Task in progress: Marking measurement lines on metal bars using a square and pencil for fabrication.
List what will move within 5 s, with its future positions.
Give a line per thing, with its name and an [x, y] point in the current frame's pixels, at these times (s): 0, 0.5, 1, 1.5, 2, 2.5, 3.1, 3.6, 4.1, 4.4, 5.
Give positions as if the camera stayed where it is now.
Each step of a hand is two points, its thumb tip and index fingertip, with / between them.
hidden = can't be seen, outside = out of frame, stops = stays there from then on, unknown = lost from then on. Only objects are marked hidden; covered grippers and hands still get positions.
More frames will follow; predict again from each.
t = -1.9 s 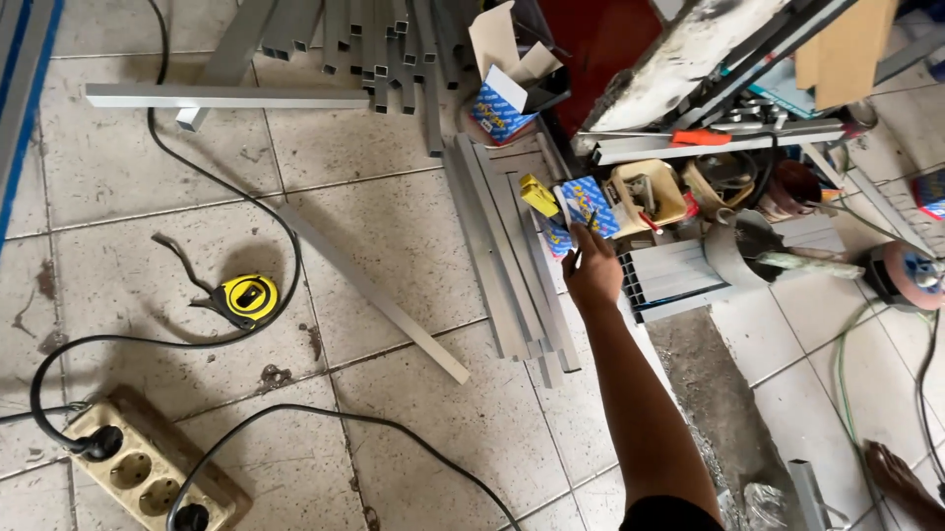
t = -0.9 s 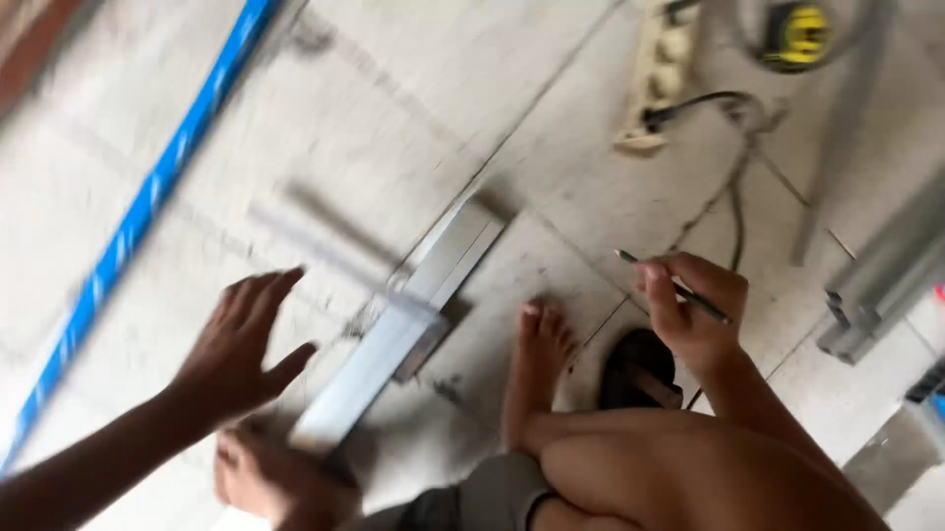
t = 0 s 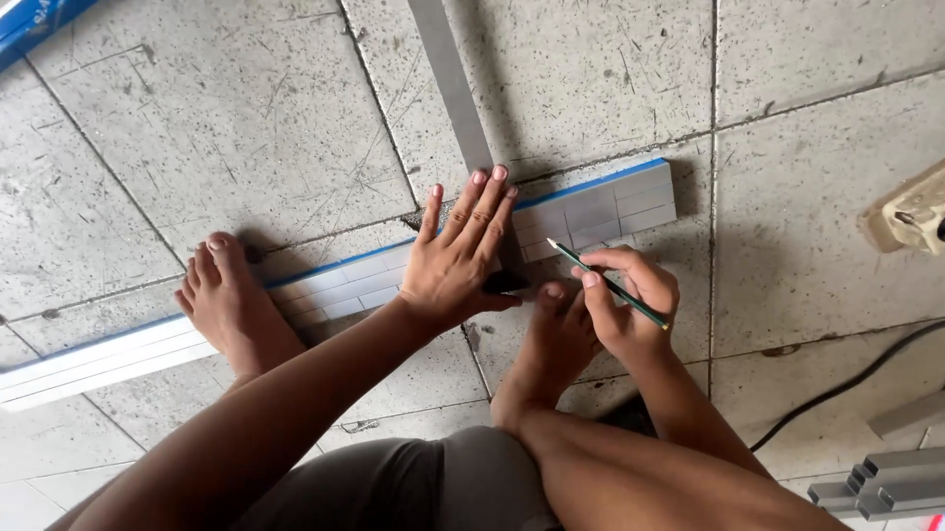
green pencil: [608, 283] [611, 274] [605, 273] [608, 269] [587, 269] [587, 267] [587, 265] [583, 266] [579, 266] [577, 268] [613, 336]
left hand: [513, 308]/[513, 189] [521, 306]/[522, 191] [522, 293]/[522, 190] [535, 295]/[524, 188] [532, 294]/[525, 186] [530, 294]/[525, 185] [533, 290]/[523, 184] [530, 290]/[523, 185] [526, 290]/[522, 184] [525, 291]/[523, 185] [521, 299]/[518, 194]
right hand: [589, 272]/[583, 261] [588, 261]/[584, 250] [579, 260]/[576, 245] [579, 257]/[576, 244] [560, 263]/[553, 247] [560, 260]/[553, 247] [560, 260]/[553, 247] [555, 262]/[549, 247] [552, 260]/[545, 246] [551, 262]/[543, 249] [588, 327]/[578, 316]

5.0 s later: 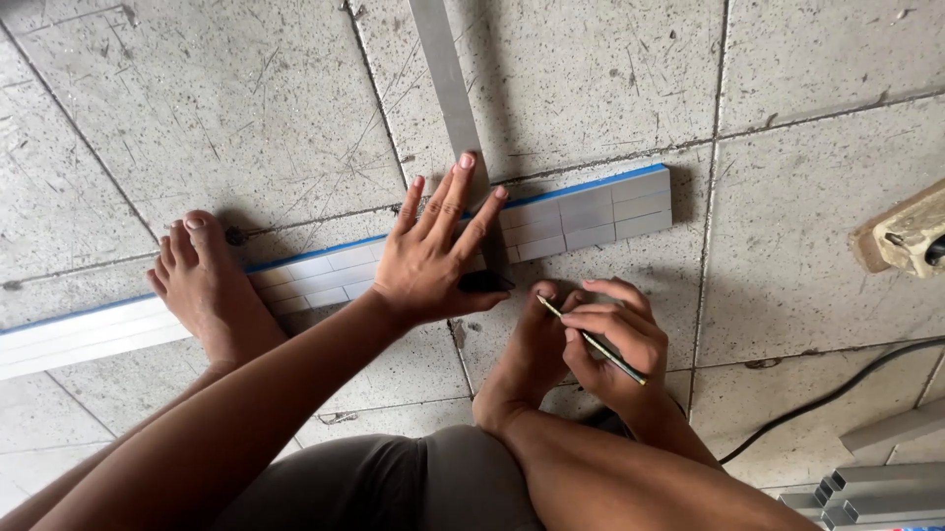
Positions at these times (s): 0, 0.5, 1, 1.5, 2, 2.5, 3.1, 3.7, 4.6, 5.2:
green pencil: [592, 339] [565, 315] [537, 311] [520, 299] [505, 291] [500, 284] [500, 285] [552, 364] [464, 326] [450, 308]
steel try square with black handle: [461, 127] [403, 144] [405, 148] [405, 148] [407, 148] [407, 150] [408, 153] [408, 155] [353, 178] [351, 179]
left hand: [502, 297]/[505, 190] [459, 305]/[453, 204] [455, 299]/[450, 199] [457, 301]/[449, 198] [456, 299]/[450, 198] [455, 299]/[451, 198] [455, 299]/[451, 200] [454, 302]/[451, 203] [407, 315]/[372, 216] [402, 317]/[366, 220]
right hand: [568, 329]/[559, 317] [540, 306]/[533, 298] [514, 301]/[505, 295] [495, 293]/[488, 287] [483, 284]/[474, 277] [478, 277]/[467, 268] [477, 278]/[466, 270] [525, 352]/[519, 346] [439, 318]/[439, 317] [424, 300]/[424, 299]

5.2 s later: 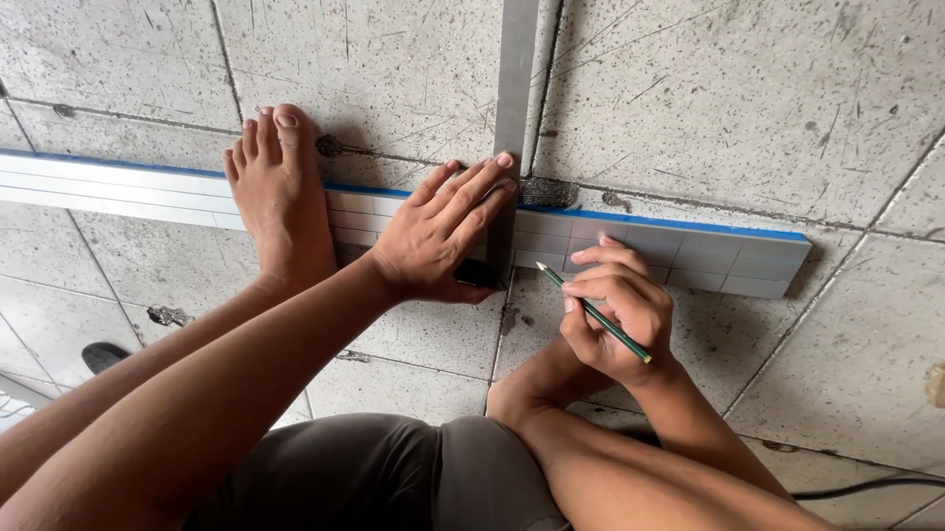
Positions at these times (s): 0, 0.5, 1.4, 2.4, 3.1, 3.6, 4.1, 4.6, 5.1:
green pencil: [594, 311] [589, 306] [578, 296] [569, 284] [569, 357] [599, 342] [590, 327] [576, 312] [570, 310]
steel try square with black handle: [509, 128] [507, 124] [509, 126] [512, 124] [514, 121] [514, 121] [460, 114] [475, 120] [473, 121]
left hand: [502, 293]/[516, 182] [504, 285]/[516, 175] [504, 281]/[519, 173] [509, 281]/[522, 176] [508, 280]/[524, 174] [505, 280]/[532, 177] [465, 282]/[482, 178] [372, 186]/[351, 134] [417, 237]/[413, 165]
right hand: [567, 293]/[563, 291] [563, 289]/[558, 286] [553, 281]/[548, 274] [544, 270]/[539, 260] [541, 345]/[540, 339] [577, 327]/[569, 319] [568, 311]/[563, 308] [551, 302]/[550, 291] [545, 303]/[543, 291]

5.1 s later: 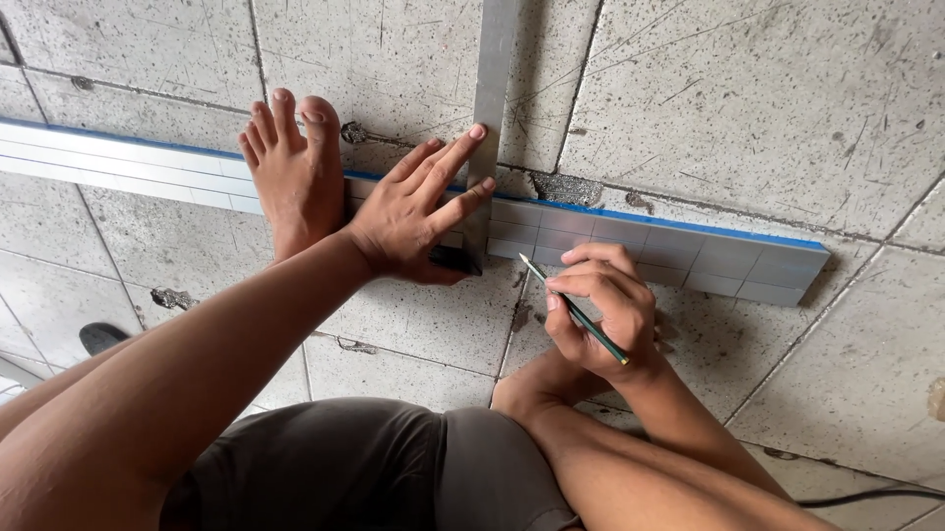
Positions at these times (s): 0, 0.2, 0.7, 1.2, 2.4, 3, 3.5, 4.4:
green pencil: [574, 308] [575, 308] [571, 308] [568, 307] [531, 283] [594, 302] [587, 242] [603, 238]
steel try square with black handle: [487, 111] [488, 112] [488, 111] [492, 113] [494, 107] [486, 104] [480, 101] [246, 67]
left hand: [422, 225]/[423, 151] [421, 226]/[419, 150] [390, 171]/[350, 114] [338, 113]/[280, 92] [462, 264]/[500, 180] [461, 266]/[503, 169] [467, 275]/[501, 161] [334, 257]/[252, 5]
right hand: [549, 299]/[548, 287] [548, 298]/[549, 286] [548, 291]/[542, 288] [542, 289]/[536, 286] [508, 267]/[509, 268] [574, 291]/[567, 275] [569, 255]/[570, 214] [591, 257]/[577, 205]

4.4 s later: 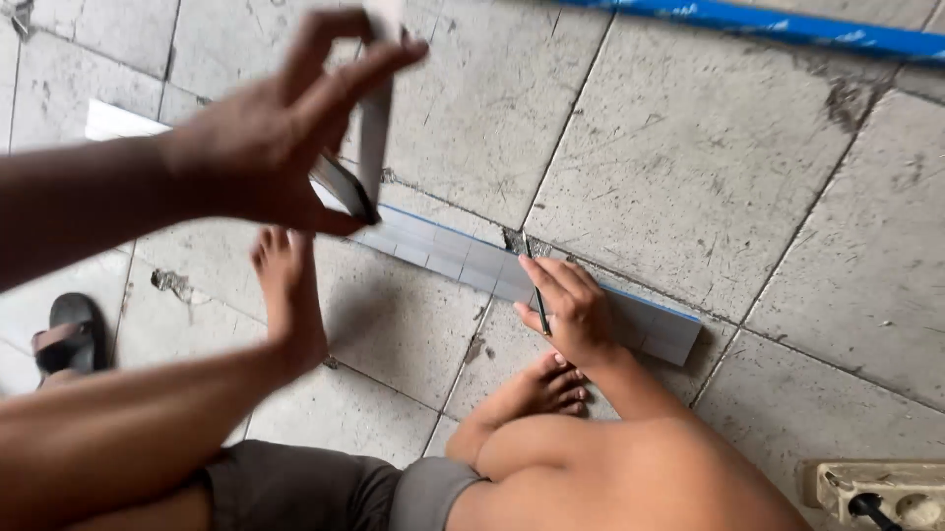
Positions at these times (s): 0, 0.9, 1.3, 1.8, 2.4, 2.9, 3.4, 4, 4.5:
green pencil: [537, 289] [659, 414] outside [596, 506] [654, 331] [419, 331] [403, 335] [396, 329] [406, 325]
steel try square with black handle: [378, 81] [363, 191] [358, 194] [385, 198] [413, 225] [394, 237] [403, 237] stops
left hand: [359, 212]/[406, 56] [347, 340]/[365, 239] [344, 339]/[357, 232] [348, 335]/[373, 238] [360, 349]/[392, 268] [364, 330]/[378, 255] [367, 338]/[384, 252] [366, 328]/[387, 251] [378, 337]/[390, 246]
right hand: [526, 304]/[526, 257] [632, 417]/[670, 373] outside [517, 268]/[562, 276] [633, 324]/[642, 291] [406, 326]/[401, 310] [392, 327]/[386, 317] [386, 321]/[381, 313] [402, 324]/[389, 311]

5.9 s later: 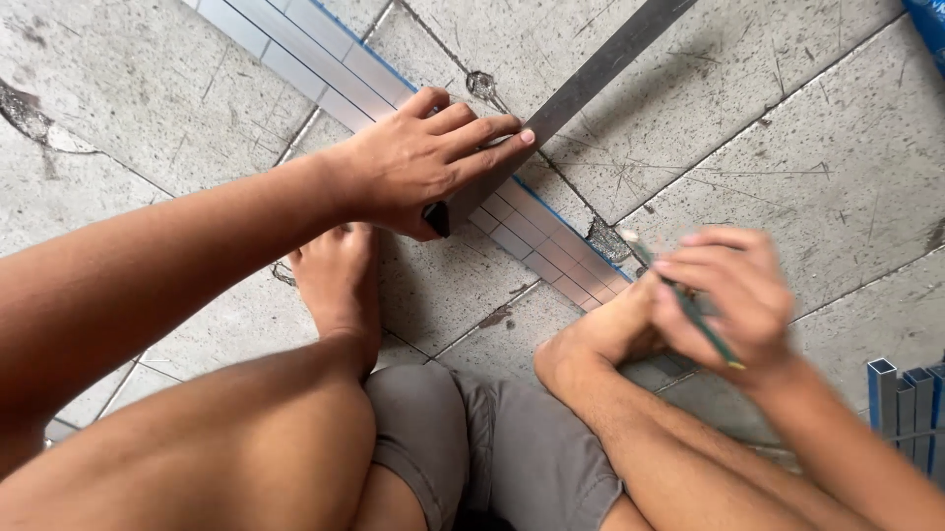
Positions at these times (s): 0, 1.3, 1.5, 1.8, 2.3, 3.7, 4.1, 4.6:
green pencil: [682, 301] [565, 236] [566, 239] [565, 240] [558, 239] [541, 237] [509, 301] [547, 261]
steel try square with black handle: [546, 118] [542, 109] [543, 113] [538, 112] [542, 113] [541, 110] [548, 106] [510, 88]
left hand: [435, 236]/[529, 130] [446, 246]/[532, 120] [448, 244]/[531, 119] [447, 244]/[531, 120] [452, 233]/[531, 121] [457, 219]/[531, 116] [448, 239]/[534, 119] [417, 217]/[491, 98]
right hand: [660, 290]/[659, 270] [547, 226]/[546, 213] [546, 227]/[545, 215] [546, 231]/[545, 218] [539, 228]/[537, 215] [521, 223]/[519, 212] [492, 291]/[485, 281] [530, 245]/[525, 235]

